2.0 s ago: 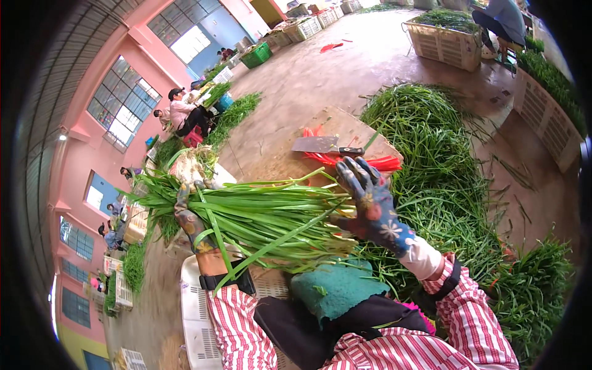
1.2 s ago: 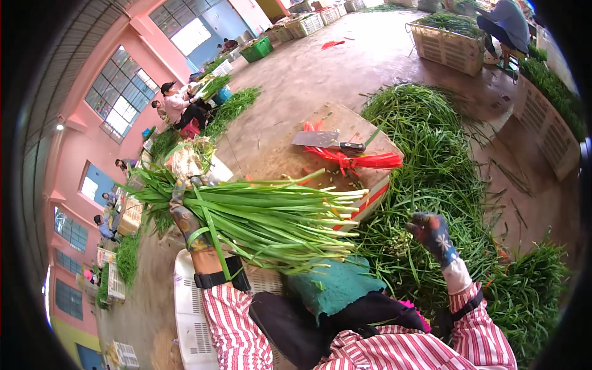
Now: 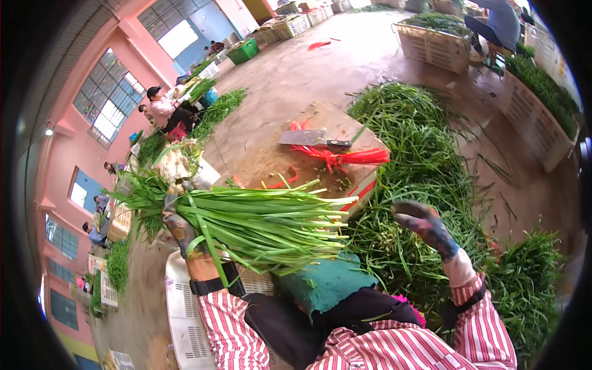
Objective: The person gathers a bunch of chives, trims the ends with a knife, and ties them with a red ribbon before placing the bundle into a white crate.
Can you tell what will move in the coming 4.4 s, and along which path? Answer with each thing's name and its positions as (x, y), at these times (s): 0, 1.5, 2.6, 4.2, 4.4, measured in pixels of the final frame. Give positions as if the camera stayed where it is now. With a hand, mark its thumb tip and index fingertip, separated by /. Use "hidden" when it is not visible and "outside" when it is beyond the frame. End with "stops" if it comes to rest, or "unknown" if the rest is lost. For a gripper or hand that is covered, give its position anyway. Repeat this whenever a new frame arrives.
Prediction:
bunch of green chives: (242, 219) (243, 212) (238, 212) (245, 184) (258, 182)
left hand: (169, 188)/(177, 180) (168, 183)/(176, 170) (172, 188)/(176, 186) (208, 156)/(222, 143) (226, 165)/(239, 146)
right hand: (401, 223)/(399, 202) (397, 225)/(401, 223) (369, 204)/(364, 207) (275, 219)/(268, 147) (303, 201)/(284, 192)

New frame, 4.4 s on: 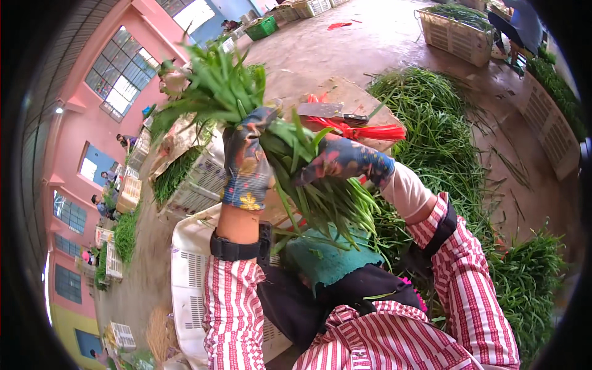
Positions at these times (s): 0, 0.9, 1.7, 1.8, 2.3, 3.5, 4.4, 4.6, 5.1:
bunch of green chives: (273, 143) (273, 186) (263, 187) (254, 190) (252, 182) (262, 188) (253, 179) (244, 182) (248, 175)
left hand: (243, 124)/(257, 108) (217, 145)/(224, 142) (204, 160)/(208, 160) (196, 165)/(198, 165) (197, 156)/(199, 155) (194, 167)/(199, 167) (187, 157)/(191, 158) (178, 160)/(182, 162) (178, 154)/(182, 154)
right hand: (316, 165)/(299, 155) (395, 175)/(379, 154) (410, 171)/(407, 172) (424, 199)/(429, 195) (334, 184)/(339, 186) (405, 186)/(414, 193) (344, 226)/(341, 233) (378, 223)/(381, 227) (369, 199)/(367, 190)

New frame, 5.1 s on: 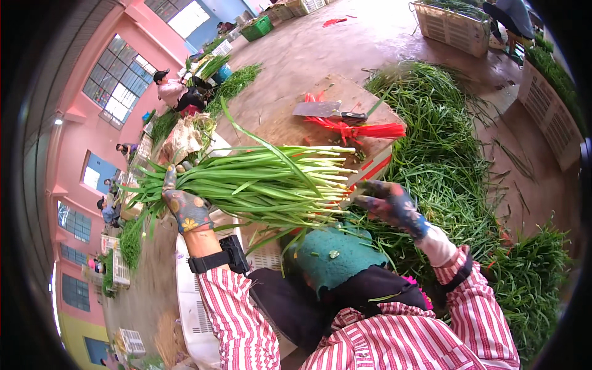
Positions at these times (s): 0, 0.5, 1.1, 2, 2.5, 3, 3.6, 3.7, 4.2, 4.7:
bunch of green chives: (242, 183) (242, 185) (241, 187) (259, 168) (303, 168) (265, 203) (252, 204) (246, 204) (233, 195) (244, 199)
left hand: (171, 166)/(175, 166) (170, 168)/(174, 169) (174, 164)/(178, 168) (232, 126)/(240, 121) (266, 123)/(283, 112) (206, 159)/(212, 150) (186, 176)/(190, 179) (185, 177)/(189, 181) (164, 196)/(165, 184) (169, 201)/(170, 185)
right hand: (367, 201)/(365, 192) (414, 214)/(417, 214) (333, 188)/(333, 190) (299, 186)/(282, 132) (322, 186)/(304, 187) (382, 216)/(365, 203) (357, 224)/(347, 212) (377, 219)/(369, 206) (320, 210)/(320, 216) (330, 211)/(322, 216)

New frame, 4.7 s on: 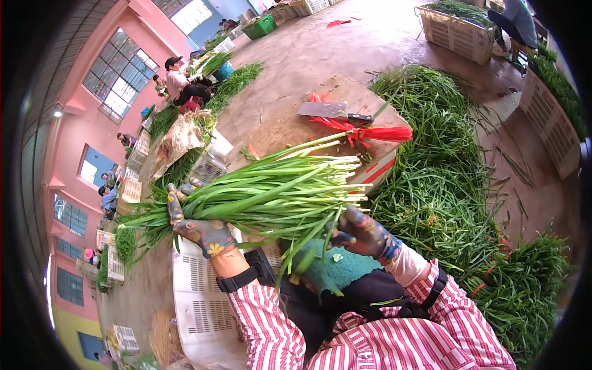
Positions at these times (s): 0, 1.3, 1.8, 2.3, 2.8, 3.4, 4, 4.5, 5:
bunch of green chives: (250, 199) (261, 194) (255, 183) (248, 190) (250, 197) (249, 199) (250, 203) (252, 202) (245, 202)
left hand: (171, 199)/(172, 182) (190, 157)/(193, 160) (180, 158)/(185, 161) (172, 169)/(176, 171) (171, 176)/(176, 183) (173, 181)/(178, 183) (176, 183)/(181, 185) (175, 177)/(182, 181) (168, 185)/(175, 186)
right hand: (340, 213)/(331, 219) (417, 231)/(415, 233) (368, 232)/(367, 233) (415, 239)/(421, 234) (365, 226)/(359, 223) (357, 214)/(355, 210) (352, 219)/(348, 214) (368, 209)/(365, 210) (411, 230)/(419, 225)

